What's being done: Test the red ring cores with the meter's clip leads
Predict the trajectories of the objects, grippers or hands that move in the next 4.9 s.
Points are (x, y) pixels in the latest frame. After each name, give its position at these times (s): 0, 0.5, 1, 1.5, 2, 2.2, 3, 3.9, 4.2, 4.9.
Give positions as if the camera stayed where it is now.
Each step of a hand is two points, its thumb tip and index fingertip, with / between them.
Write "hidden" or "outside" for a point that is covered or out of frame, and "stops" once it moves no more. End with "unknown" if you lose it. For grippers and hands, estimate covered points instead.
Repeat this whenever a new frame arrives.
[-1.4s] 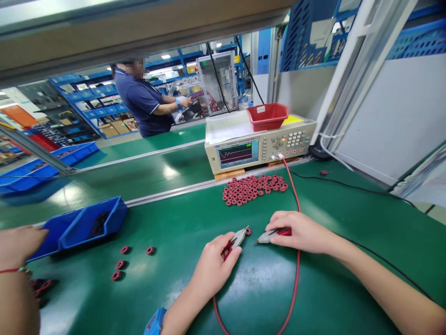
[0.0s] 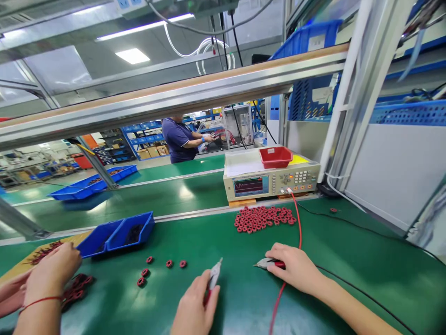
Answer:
grey and red test clip lead: (213, 277) (235, 251) (239, 264) (246, 274) (236, 267) (237, 267) (241, 272) (237, 266) stops
grey and red test clip lead: (268, 263) (295, 233) (272, 246) (279, 255) (269, 262) (273, 254) (274, 254) (269, 259) (267, 260) (269, 250)
red ring core: hidden hidden (264, 255) (264, 255) (264, 255) (264, 255) (258, 266) (253, 257) stops
left hand: (213, 290)/(212, 274) (239, 256)/(240, 257) (245, 271)/(243, 262) (250, 282)/(251, 271) (240, 273)/(239, 263) (241, 274)/(242, 270) (246, 282)/(246, 276) (244, 273)/(244, 268) (244, 273)/(244, 265) (243, 273)/(243, 275)
right hand: (272, 266)/(267, 265) (294, 230)/(299, 236) (272, 248)/(272, 246) (281, 256)/(282, 257) (271, 265)/(271, 263) (275, 257)/(277, 258) (276, 256)/(278, 258) (272, 262)/(269, 261) (269, 262)/(267, 261) (272, 254)/(270, 254)

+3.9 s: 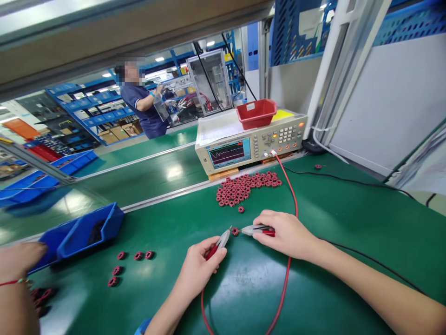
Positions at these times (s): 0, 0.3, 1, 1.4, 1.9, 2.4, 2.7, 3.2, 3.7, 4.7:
grey and red test clip lead: (254, 230) (251, 231) (253, 221) (251, 230) (249, 232) (250, 233) (250, 232) (252, 228) stops
left hand: (228, 250)/(228, 242) (227, 250)/(228, 240) (226, 250)/(227, 250) (227, 252)/(230, 250) (226, 252)/(230, 251) (225, 251)/(228, 255) (225, 251)/(229, 253) (224, 255)/(227, 260) (223, 256)/(225, 261) (224, 259)/(224, 265)

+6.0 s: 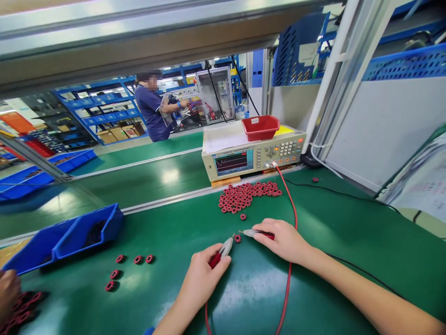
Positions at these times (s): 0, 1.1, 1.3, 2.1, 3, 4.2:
right hand: (255, 234)/(250, 234) (255, 233)/(251, 232) (255, 235)/(249, 233) (253, 237)/(248, 234) (254, 244)/(247, 239) (254, 242)/(248, 241)

